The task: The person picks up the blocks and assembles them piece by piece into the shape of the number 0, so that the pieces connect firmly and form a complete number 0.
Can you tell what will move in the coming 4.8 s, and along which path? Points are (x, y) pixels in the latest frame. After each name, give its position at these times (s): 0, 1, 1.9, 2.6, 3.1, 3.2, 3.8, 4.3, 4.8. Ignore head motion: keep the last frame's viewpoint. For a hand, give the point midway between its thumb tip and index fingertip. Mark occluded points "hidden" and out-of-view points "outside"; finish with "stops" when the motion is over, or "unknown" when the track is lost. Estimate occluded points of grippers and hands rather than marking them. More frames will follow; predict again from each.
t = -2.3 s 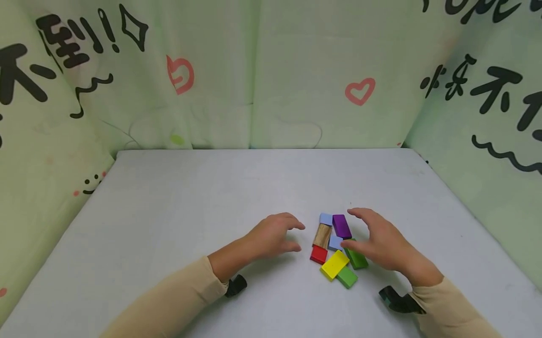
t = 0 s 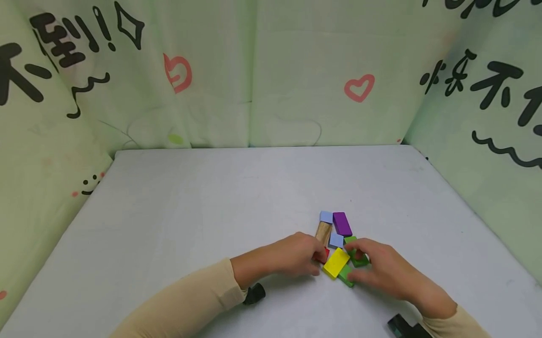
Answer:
yellow rectangular block: (336, 262) (336, 258) (337, 239) (337, 234) stops
small red block: (324, 254) (329, 247) (331, 227) (330, 223) (330, 223) (330, 223) (328, 223) stops
small green block: (346, 275) (349, 268) (349, 246) (352, 233) (353, 225) (352, 223) stops
long green block: (357, 252) (357, 251) (359, 237) (361, 228) (363, 221) (362, 219) (358, 215) stops
purple rectangular block: (342, 223) (343, 222) (344, 211) (344, 206) (343, 202) (342, 201) (338, 198) stops
natural wood block: (324, 233) (324, 226) (325, 210) stops
small light blue block: (326, 217) (327, 211) (327, 196) (327, 193) (326, 192) (325, 191) stops
small light blue block: (336, 240) (337, 237) (337, 220) (337, 216) stops
left hand: (327, 268) (331, 263) (335, 242) (335, 237) (334, 237) (333, 237) (333, 233) (333, 228) (333, 224)
right hand: (350, 261) (351, 260) (352, 239) (356, 229) (357, 221) (356, 220) (354, 215) (347, 225) (343, 230)

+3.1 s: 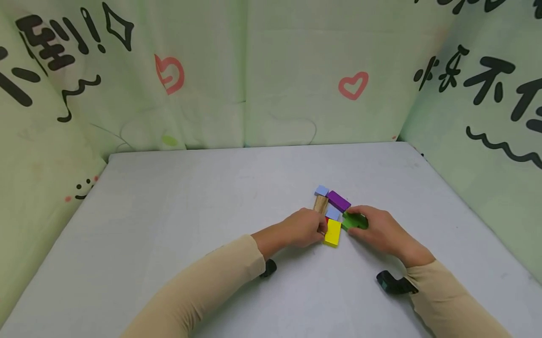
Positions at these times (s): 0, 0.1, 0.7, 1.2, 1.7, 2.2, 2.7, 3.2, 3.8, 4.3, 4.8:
yellow rectangular block: (333, 233) (333, 233) (333, 233) (333, 233) (333, 233) (336, 236) (340, 241) (340, 245) (341, 254) (338, 258) (337, 257)
small red block: (326, 222) (326, 222) (324, 222) (322, 223) (322, 223) (321, 226) (318, 228) (317, 229) (313, 235) (310, 242) (311, 244)
left hand: (330, 236) (330, 236) (329, 232) (329, 227) (329, 223) (325, 224) (323, 225) (322, 224) (317, 231) (315, 238) (315, 241)
right hand: (353, 220) (352, 218) (350, 214) (343, 223) (339, 228) (338, 232) (342, 237) (347, 242) (347, 252) (345, 256) (344, 256)

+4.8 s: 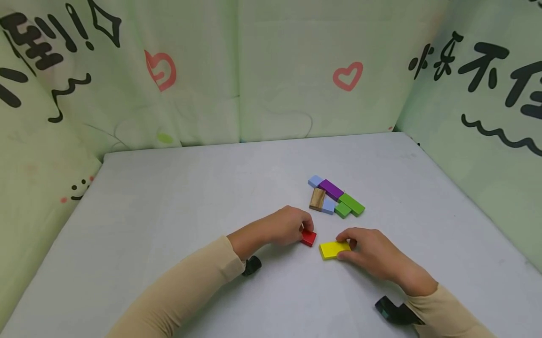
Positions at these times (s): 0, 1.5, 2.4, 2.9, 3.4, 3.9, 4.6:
left hand: (313, 234) (315, 233) (317, 233) (319, 235) (325, 239) stops

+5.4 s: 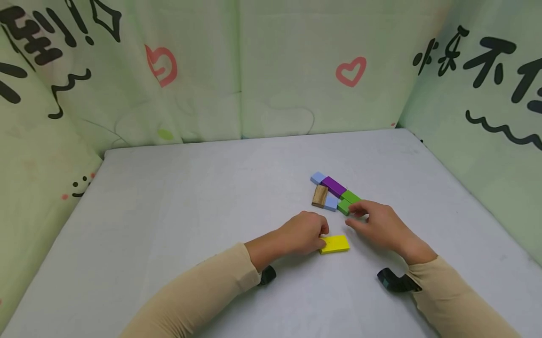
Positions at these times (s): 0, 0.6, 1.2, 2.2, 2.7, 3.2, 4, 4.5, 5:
small green block: (345, 207) (345, 206) (346, 206) (346, 208) (346, 215) (345, 222) (342, 227) stops
right hand: (353, 215) (356, 206) (354, 205) (352, 204) (353, 210) (351, 217) (350, 224) (349, 225) unknown

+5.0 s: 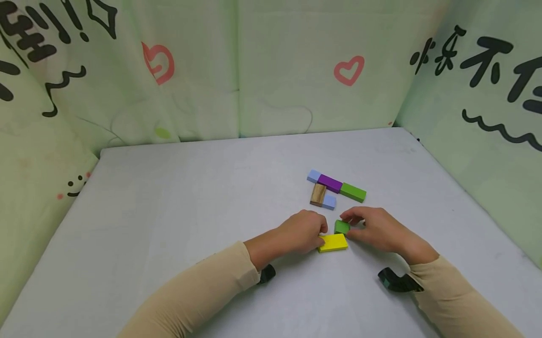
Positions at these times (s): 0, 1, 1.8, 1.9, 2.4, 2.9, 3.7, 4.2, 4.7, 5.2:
long green block: (353, 192) (353, 192) (353, 192) (353, 192) (353, 192) (352, 192) (350, 197) (350, 198) (346, 198) (337, 195)

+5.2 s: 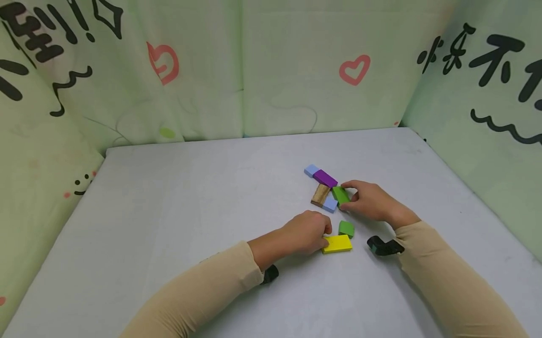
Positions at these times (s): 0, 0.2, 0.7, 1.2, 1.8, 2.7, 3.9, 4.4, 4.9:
long green block: (341, 196) (337, 195) (327, 195) (323, 195) (335, 197) (338, 201) (339, 206) stops
natural wood block: (320, 195) (318, 195) (308, 194) stops
small light blue block: (330, 205) (327, 206) (317, 206) stops
right hand: (345, 196) (342, 195) (332, 194) (330, 194) (340, 196) (342, 199) (343, 204) stops

